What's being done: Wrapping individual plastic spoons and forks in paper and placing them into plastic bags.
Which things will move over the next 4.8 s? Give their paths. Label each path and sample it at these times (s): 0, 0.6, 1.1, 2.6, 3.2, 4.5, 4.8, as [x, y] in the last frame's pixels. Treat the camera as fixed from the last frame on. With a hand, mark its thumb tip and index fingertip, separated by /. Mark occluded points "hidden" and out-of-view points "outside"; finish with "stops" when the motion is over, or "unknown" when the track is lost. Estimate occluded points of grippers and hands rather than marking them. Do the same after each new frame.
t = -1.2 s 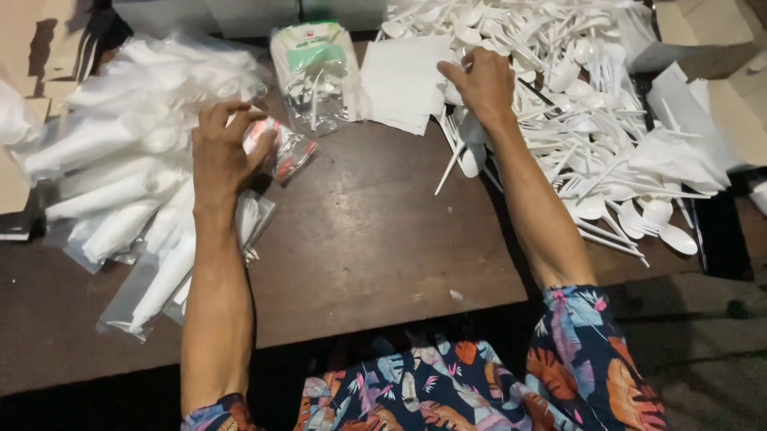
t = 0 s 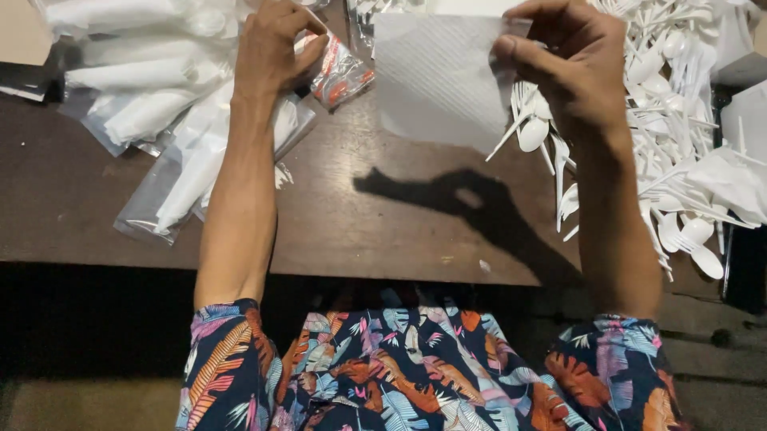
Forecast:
white paper napkin: [441, 79] [434, 139] [426, 149] [423, 160] stops
left hand: [320, 39]/[319, 38] [317, 40]/[319, 39] [334, 28]/[331, 24] [409, 186]/[428, 114] [469, 143]/[475, 121] [616, 92]/[617, 93] [631, 126]/[634, 110]
right hand: [494, 43]/[507, 25] [461, 120]/[473, 84] [432, 156]/[433, 129] [463, 155]/[469, 133] [670, 60]/[658, 60] outside outside

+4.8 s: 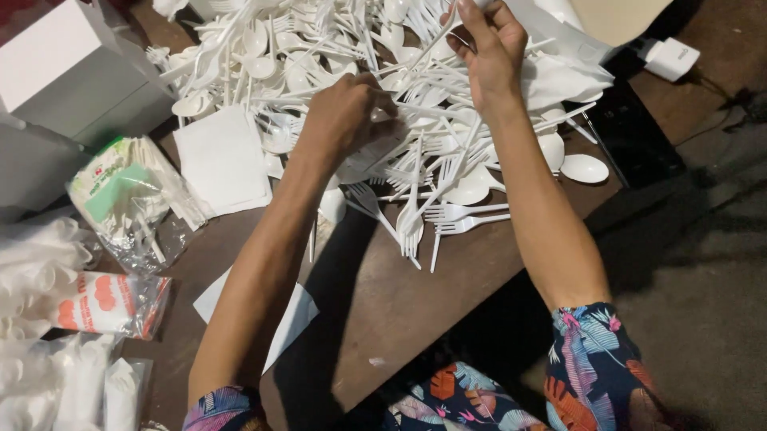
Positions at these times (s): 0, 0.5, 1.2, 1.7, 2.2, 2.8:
white plastic spoon: [448, 29] [449, 35] [441, 43] [457, 26] [377, 26] [219, 292]
white plastic fork: hidden hidden hidden [318, 69] [128, 222] [19, 369]
left hand: [399, 132]/[393, 115] [395, 125]/[390, 118] [356, 120]/[362, 124] [324, 97]/[320, 97] [156, 234]/[126, 227] [24, 368]/[24, 365]
right hand: [460, 3]/[471, 13] [470, 2]/[468, 8] [463, 6]/[463, 10] outside/[470, 0] [386, 57]/[384, 32] [231, 301]/[222, 285]

